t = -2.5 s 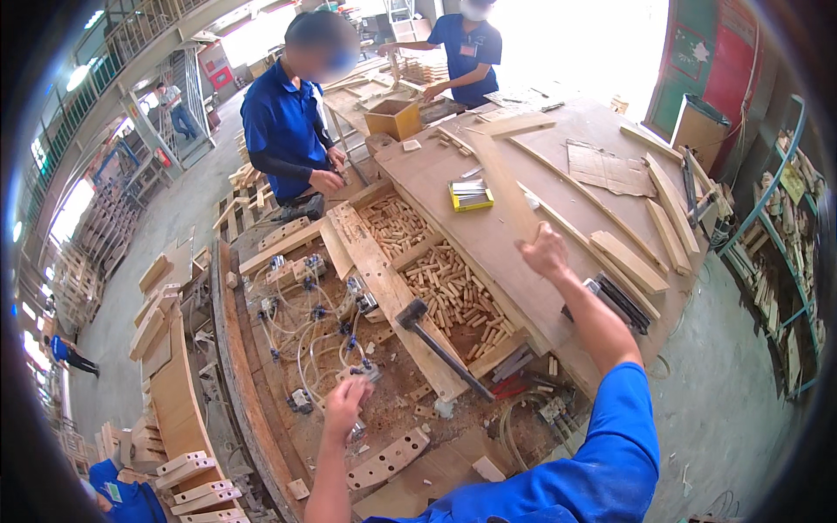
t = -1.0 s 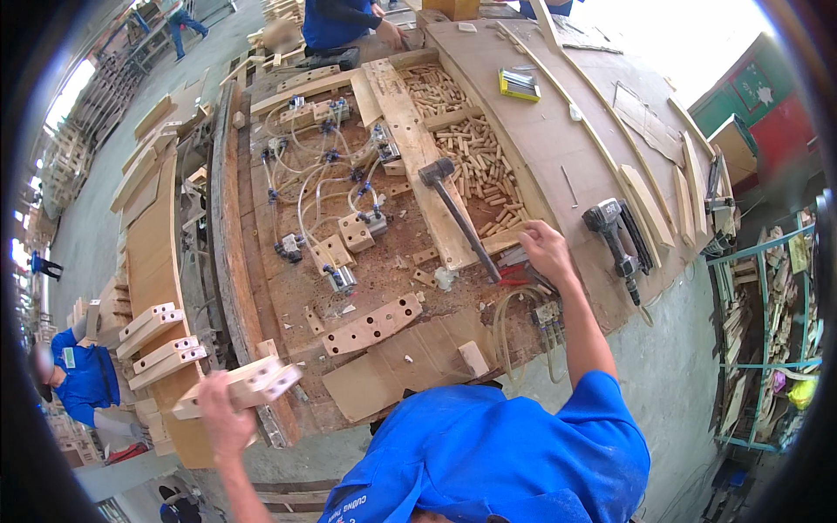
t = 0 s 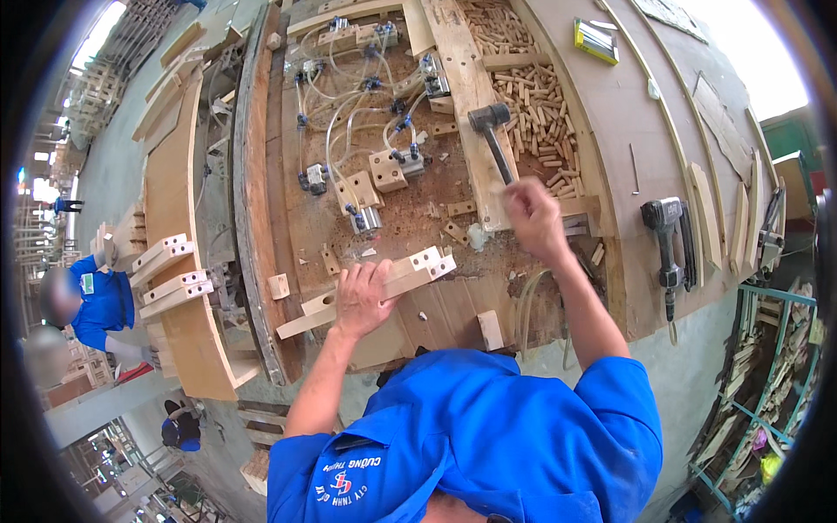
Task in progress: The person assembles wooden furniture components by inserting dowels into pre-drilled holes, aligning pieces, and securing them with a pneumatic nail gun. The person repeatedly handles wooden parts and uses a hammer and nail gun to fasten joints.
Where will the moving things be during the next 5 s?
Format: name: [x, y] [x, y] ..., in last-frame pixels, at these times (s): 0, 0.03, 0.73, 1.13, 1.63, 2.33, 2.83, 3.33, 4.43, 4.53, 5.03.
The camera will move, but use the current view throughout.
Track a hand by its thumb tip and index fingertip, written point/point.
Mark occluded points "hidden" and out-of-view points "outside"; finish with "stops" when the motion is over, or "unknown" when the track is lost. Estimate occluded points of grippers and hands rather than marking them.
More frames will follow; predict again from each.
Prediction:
long mitred wooden rail: [369, 295] [370, 294] [360, 297] [362, 298] [373, 291] [375, 292] [371, 293] [373, 291] [302, 286] [309, 292] [353, 307]
short mitred wooden rail: [390, 273] [391, 272] [389, 268] [391, 266] [400, 264] [406, 264] [404, 263] [387, 256] [435, 376] [441, 380] [434, 416]
small wooden dowel: [510, 190] [497, 214] [446, 262] [444, 266] [452, 250] [452, 251] hidden hidden hidden hidden hidden
small wooden dowel: hidden hidden hidden hidden [537, 151] [469, 253] [451, 264] hidden hidden hidden hidden
left hand: [397, 295]/[390, 259] [399, 293]/[391, 258] [407, 288]/[396, 255] [408, 289]/[396, 257] [406, 289]/[391, 256] [405, 287]/[391, 253] [404, 288]/[392, 254] [406, 281]/[379, 248] [352, 325]/[273, 247] [350, 327]/[270, 249] [369, 349]/[308, 263]
right hand: [517, 187]/[517, 185] [505, 210]/[506, 206] [446, 267]/[456, 265] [441, 269]/[449, 268] [531, 149]/[535, 150] [481, 250]/[480, 244] [454, 264]/[458, 260] [461, 264]/[466, 243] [476, 329]/[476, 222] [482, 329]/[485, 232] [480, 351]/[482, 274]

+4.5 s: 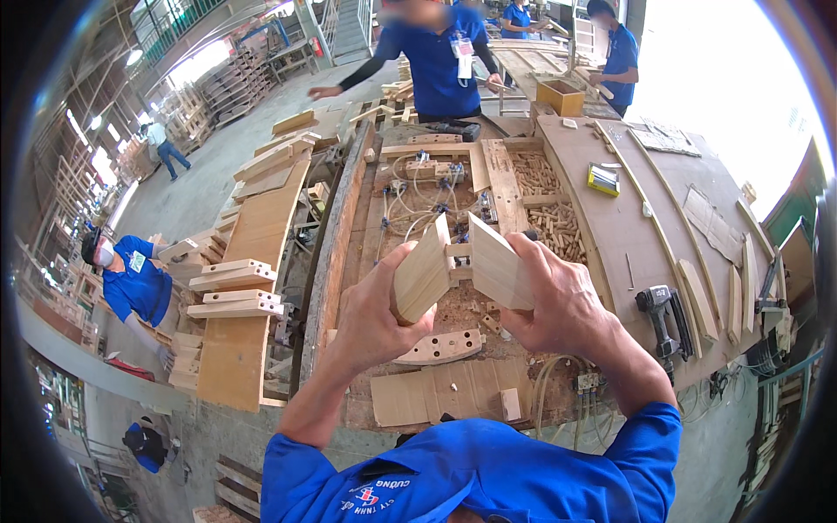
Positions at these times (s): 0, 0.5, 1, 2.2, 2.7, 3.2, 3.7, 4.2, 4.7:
long mitred wooden rail: [421, 272] [441, 290] [443, 272] [427, 326] stops
short mitred wooden rail: [498, 264] [495, 286] [488, 267] [494, 267] [494, 273] [490, 263] stops
left hand: [430, 312]/[409, 243] [436, 334]/[426, 256] [434, 311]/[432, 237] [413, 347]/[410, 323] [372, 353]/[380, 329] [367, 351]/[381, 334] [380, 291]/[377, 281] [385, 269]/[381, 265] [386, 277]/[381, 267]
right hand: [511, 309]/[511, 240] [509, 333]/[510, 275] [504, 314]/[508, 257] [506, 352]/[512, 347] [527, 290]/[547, 271] [496, 298]/[530, 256] [497, 299]/[531, 256] [495, 300]/[528, 256] [503, 293]/[535, 261]

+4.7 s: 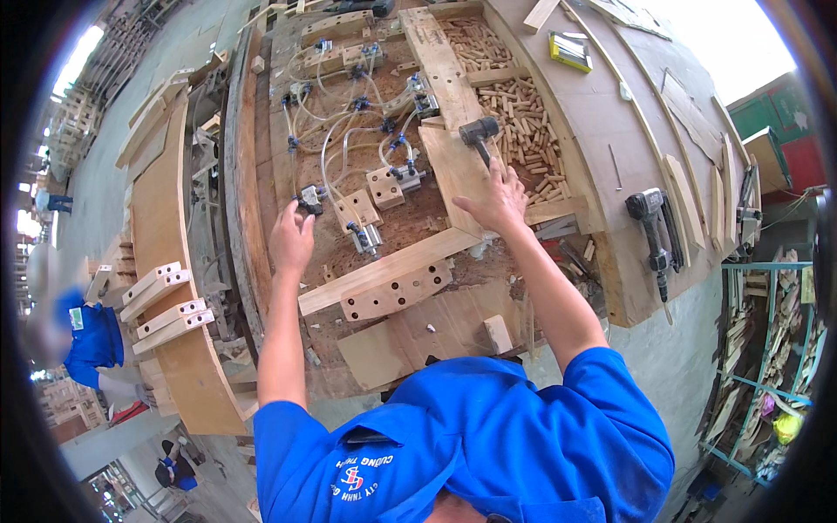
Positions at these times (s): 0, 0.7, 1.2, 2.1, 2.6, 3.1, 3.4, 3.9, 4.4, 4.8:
left hand: [310, 217]/[301, 205] [432, 285]/[422, 287] stops
right hand: [463, 202]/[497, 156] [583, 274]/[595, 274] [587, 275]/[592, 273] [591, 277]/[597, 275] stops

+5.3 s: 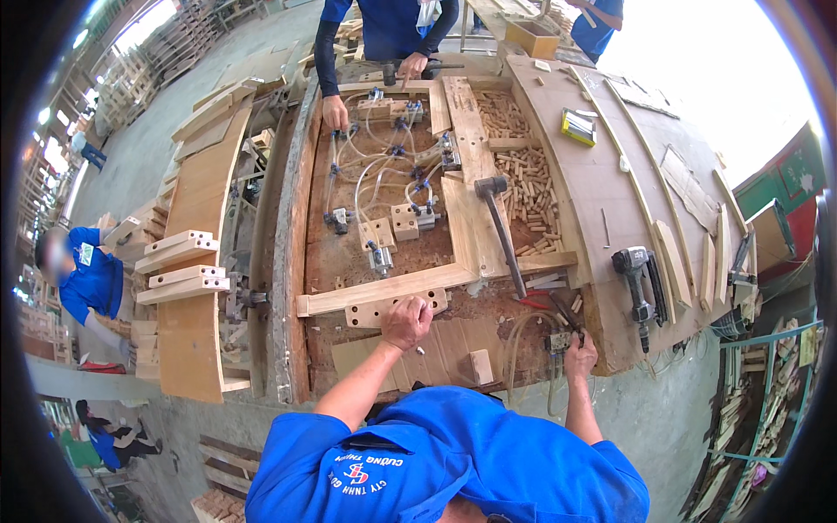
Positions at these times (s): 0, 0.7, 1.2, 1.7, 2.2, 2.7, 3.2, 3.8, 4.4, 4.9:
black rubber mallet: [502, 229] [502, 229] [502, 229] [502, 229] [500, 224] [506, 217] [631, 179] [485, 281] [499, 258] [496, 214]
right hand: [575, 332]/[584, 326] [577, 333]/[585, 326] [587, 333]/[593, 334] [581, 338]/[594, 335] [519, 265]/[531, 254] [511, 234]/[514, 240] [604, 214]/[570, 206] [496, 306]/[496, 317] [494, 297]/[497, 312] [504, 238]/[511, 237]

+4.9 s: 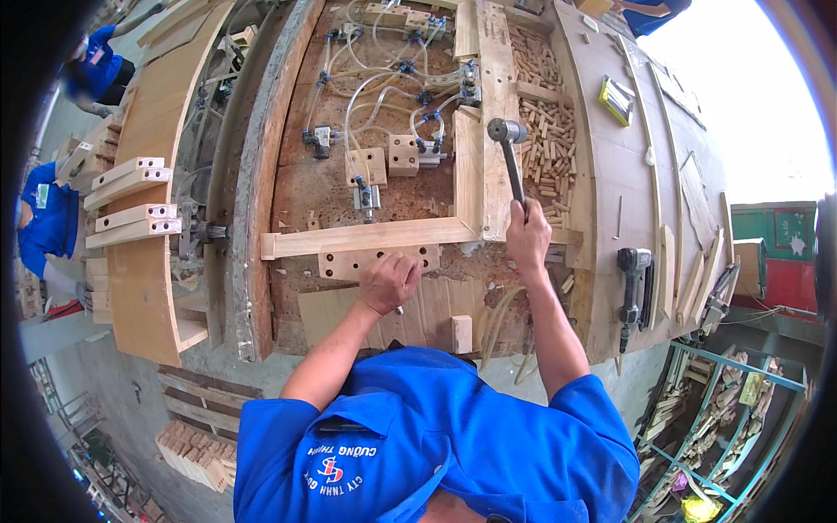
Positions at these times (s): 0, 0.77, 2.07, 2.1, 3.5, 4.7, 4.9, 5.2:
pneumatic nail gun: [634, 285] [632, 282] [504, 252] [504, 252] [521, 262] [629, 283] stops
left hand: [418, 264]/[410, 266] [416, 265]/[408, 266] [485, 268]/[481, 255] [485, 268]/[481, 255] [494, 273]/[486, 259] [327, 210]/[322, 213] [334, 220]/[327, 224] [339, 216]/[330, 223]
right hand: [515, 202]/[521, 200] [622, 286]/[649, 283] [505, 228]/[489, 237] [504, 227]/[489, 237] [523, 238]/[508, 244] [559, 316]/[575, 309] [554, 315]/[563, 310] [553, 316]/[560, 312]

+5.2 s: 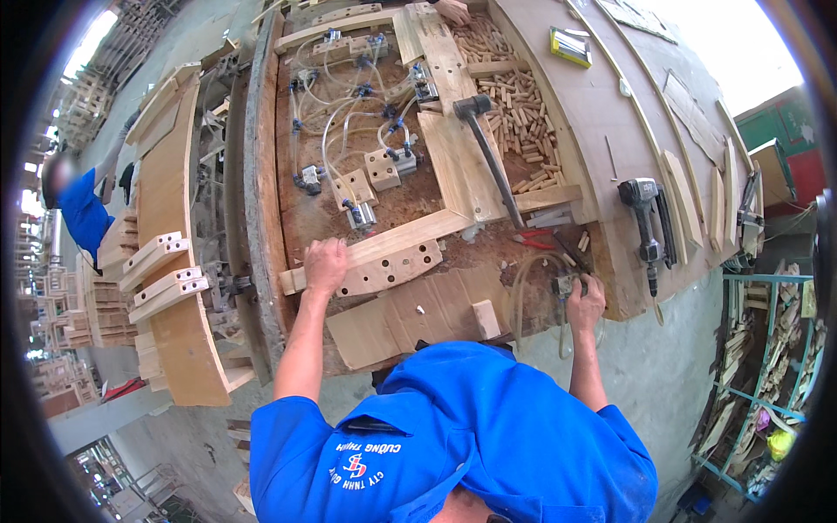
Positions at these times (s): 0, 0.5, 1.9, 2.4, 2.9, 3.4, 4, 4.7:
long mitred wooden rail: [383, 245] [379, 245] [373, 119] [623, 58] [603, 49] [596, 56] stops
short mitred wooden rail: [445, 163] [443, 163] outside [684, 15] [631, 14] [608, 11] stops
pair of drilled wooden rails: [167, 294] [167, 294] [167, 294] [167, 294] [167, 294] [167, 294] [236, 289] [368, 286]
left hand: [344, 239]/[339, 247] [347, 231]/[342, 243] [440, 186]/[446, 222] [357, 202]/[366, 207] [295, 283]/[303, 285] [195, 320]/[185, 306] [241, 304]/[226, 279] [395, 297]/[380, 263]
right hand: [578, 279]/[585, 273] [577, 280]/[584, 273] [418, 293]/[436, 251] [601, 98]/[617, 106] [586, 69]/[600, 73] [587, 138]/[587, 131] [542, 183]/[548, 176] [509, 152]/[510, 146]

